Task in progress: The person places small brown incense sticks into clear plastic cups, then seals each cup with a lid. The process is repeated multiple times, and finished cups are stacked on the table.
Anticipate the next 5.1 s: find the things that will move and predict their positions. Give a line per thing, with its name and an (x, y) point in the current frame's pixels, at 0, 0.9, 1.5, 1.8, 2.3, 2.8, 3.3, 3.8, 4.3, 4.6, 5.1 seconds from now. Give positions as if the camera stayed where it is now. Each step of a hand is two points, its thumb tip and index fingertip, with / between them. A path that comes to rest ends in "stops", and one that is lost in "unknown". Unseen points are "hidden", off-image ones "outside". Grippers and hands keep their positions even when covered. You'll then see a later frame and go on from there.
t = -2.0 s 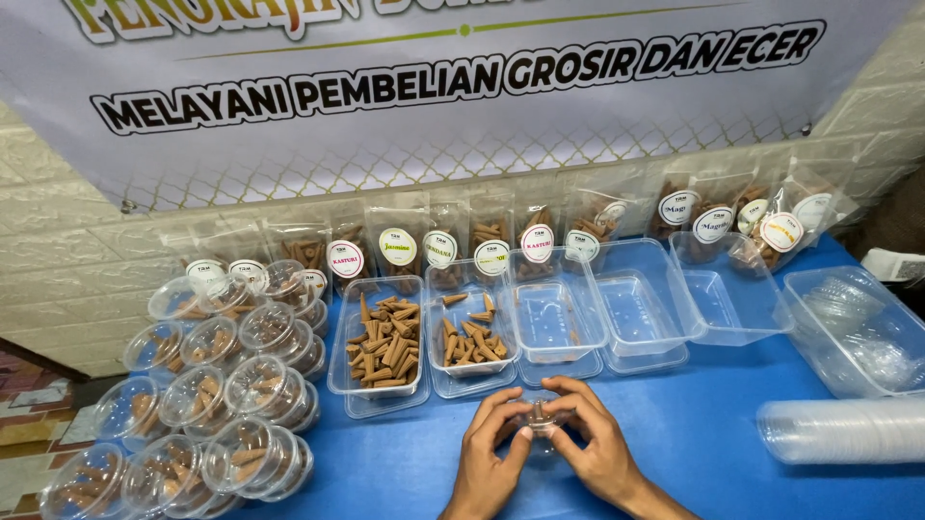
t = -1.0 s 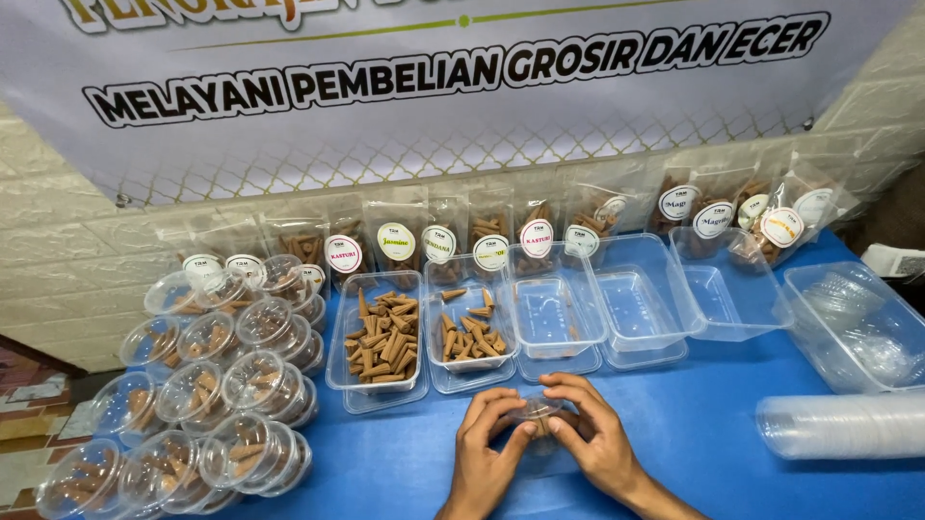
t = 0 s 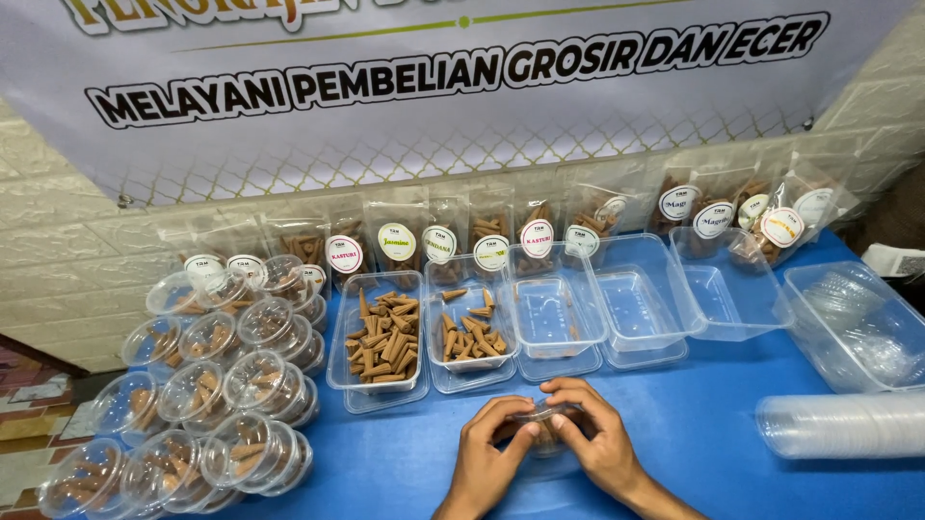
lidded clear cup of incense cones: (542, 428) (540, 428) (543, 427) (541, 427) (541, 424) (535, 421) (531, 414) (529, 417) (335, 382) (131, 304) (140, 277)
left hand: (535, 425)/(536, 410) (530, 422)/(537, 405) (529, 420)/(538, 405) (529, 422)/(533, 403) (525, 419)/(535, 402) (520, 415)/(530, 403) (532, 436)/(528, 418) (528, 446)/(524, 416) (330, 417)/(324, 390) (145, 310)/(128, 278) (149, 282)/(140, 258)
right hand: (556, 417)/(546, 403) (549, 418)/(541, 404) (557, 413)/(544, 402) (555, 413)/(540, 400) (556, 411)/(543, 401) (554, 413)/(541, 398) (551, 441)/(545, 421) (537, 443)/(539, 421) (354, 408)/(343, 368) (140, 321)/(118, 281) (160, 291)/(142, 263)

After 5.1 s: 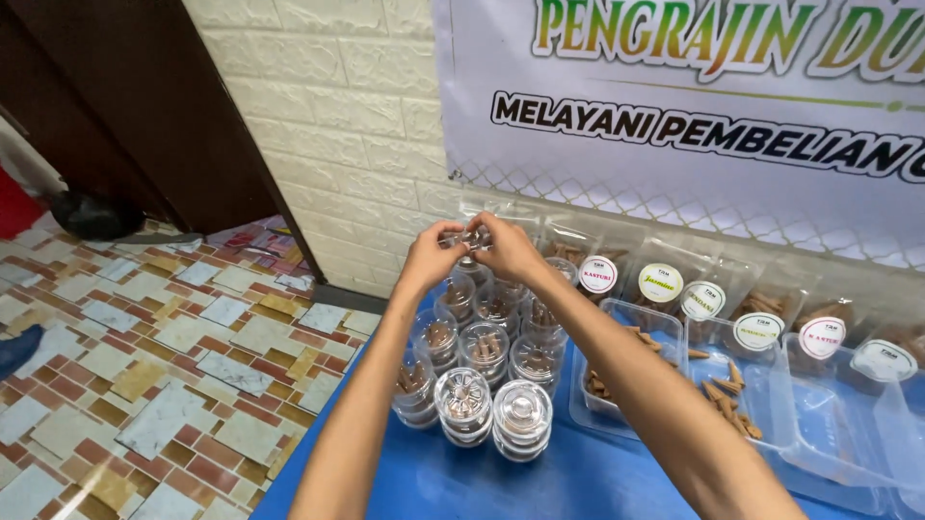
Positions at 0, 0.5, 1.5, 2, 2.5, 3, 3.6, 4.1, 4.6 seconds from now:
left hand: (471, 248)/(466, 227) (470, 249)/(463, 230) (795, 476)/(816, 456) outside outside outside outside outside outside
right hand: (472, 257)/(468, 231) (470, 260)/(464, 235) (803, 497)/(789, 463) outside outside outside outside outside outside

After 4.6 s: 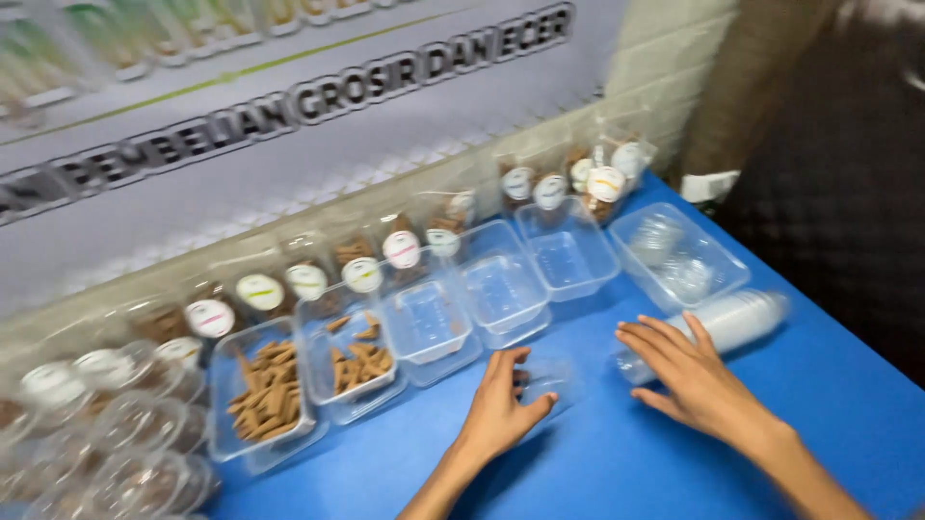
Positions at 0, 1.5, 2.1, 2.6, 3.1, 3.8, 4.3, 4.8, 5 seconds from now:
open clear plastic cup: (546, 386) (389, 443) (376, 442) stops
brown incense cone: (363, 335) (363, 335) (363, 335) (363, 335) (358, 361) (346, 415) hidden hidden hidden
left hand: (554, 397)/(530, 352) (408, 469)/(371, 414) (397, 462)/(358, 416) (391, 455)/(352, 414) stops
right hand: (634, 394)/(616, 338) (407, 463)/(393, 414) (398, 466)/(383, 417) (337, 363)/(328, 353) (344, 340)/(350, 337) (339, 416)/(338, 419) (368, 434)/(369, 432) stops

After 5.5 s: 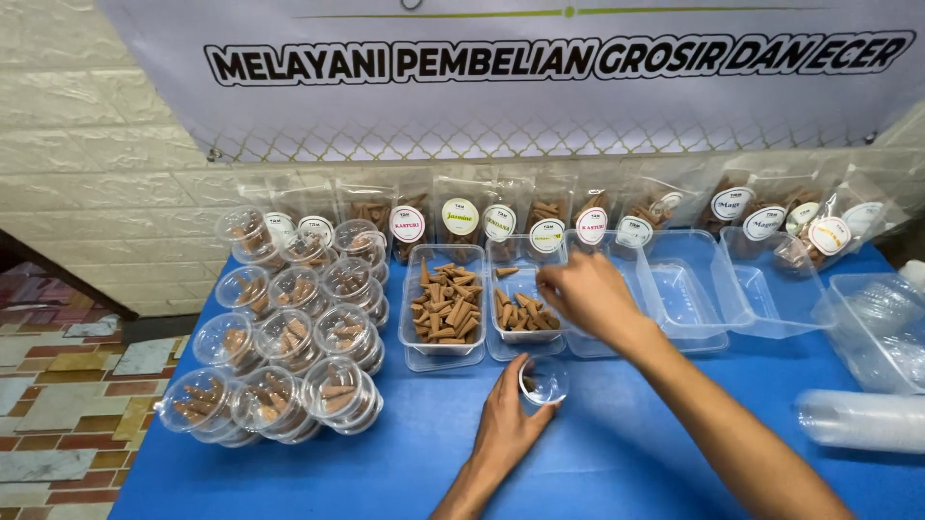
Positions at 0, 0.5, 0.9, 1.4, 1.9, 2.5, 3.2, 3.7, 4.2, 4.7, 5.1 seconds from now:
brown incense cone: hidden hidden hidden (554, 307) (558, 362) hidden hidden hidden (534, 376) stops
right hand: (541, 284)/(545, 288) (529, 282)/(529, 277) (532, 266)/(534, 273) (561, 298)/(555, 302) (556, 371)/(549, 360) (555, 388)/(544, 383) (548, 379)/(539, 378) (545, 374)/(538, 372) (526, 283)/(521, 275) (517, 271)/(514, 270) (513, 271)/(509, 269)

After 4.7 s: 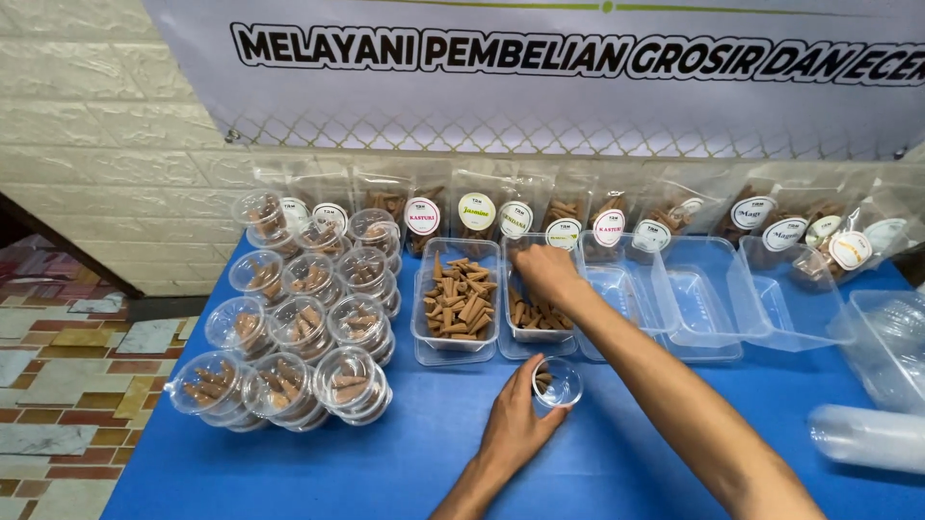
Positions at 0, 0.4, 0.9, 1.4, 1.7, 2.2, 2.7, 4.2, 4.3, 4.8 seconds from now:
brown incense cone: (526, 275) (531, 278) (537, 283) (545, 343) (549, 376) (550, 376) (551, 379) hidden hidden hidden
right hand: (531, 271)/(528, 270) (527, 271)/(523, 268) (536, 283)/(533, 277) (567, 387)/(565, 383) (564, 379)/(558, 376) (569, 377)/(563, 374) (567, 307)/(574, 310) (579, 374)/(572, 370) (578, 384)/(573, 380) (566, 383)/(572, 384)

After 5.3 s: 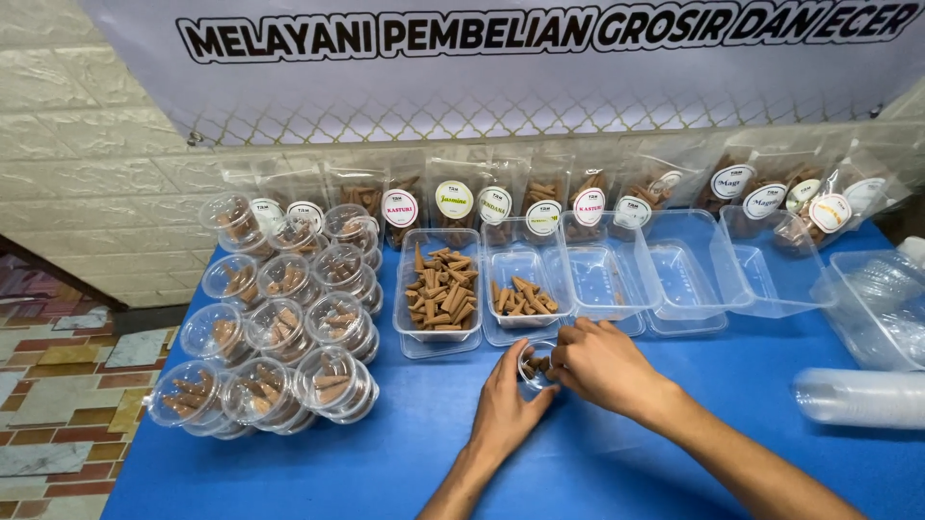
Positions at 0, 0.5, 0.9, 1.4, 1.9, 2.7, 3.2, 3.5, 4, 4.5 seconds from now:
open clear plastic cup: (539, 365) (538, 368) (540, 366) (538, 366) (536, 365) (543, 367) (547, 365) (550, 365) (697, 362) (751, 360)
brown incense cone: (543, 365) (539, 376) (538, 375) (538, 376) (539, 375) (543, 375) (545, 375) (547, 375) (693, 373) (749, 368)
brown incense cone: hidden hidden hidden (519, 301) (529, 324) (544, 360) (552, 359) (556, 358) (708, 361) (762, 358)
left hand: (553, 390)/(525, 340) (554, 389)/(523, 340) (553, 388)/(523, 340) (550, 388)/(523, 340) (550, 389)/(525, 342) (557, 389)/(525, 340) (541, 390)/(534, 346) (547, 388)/(541, 347) (693, 383)/(688, 344) (742, 380)/(744, 339)
right hand: (554, 372)/(560, 368) (532, 293)/(521, 294) (513, 291)/(498, 294) (526, 302)/(521, 293) (544, 379)/(546, 380) (558, 387)/(554, 334) (549, 395)/(550, 337) (558, 393)/(556, 337) (698, 390)/(717, 339) (745, 385)/(777, 347)

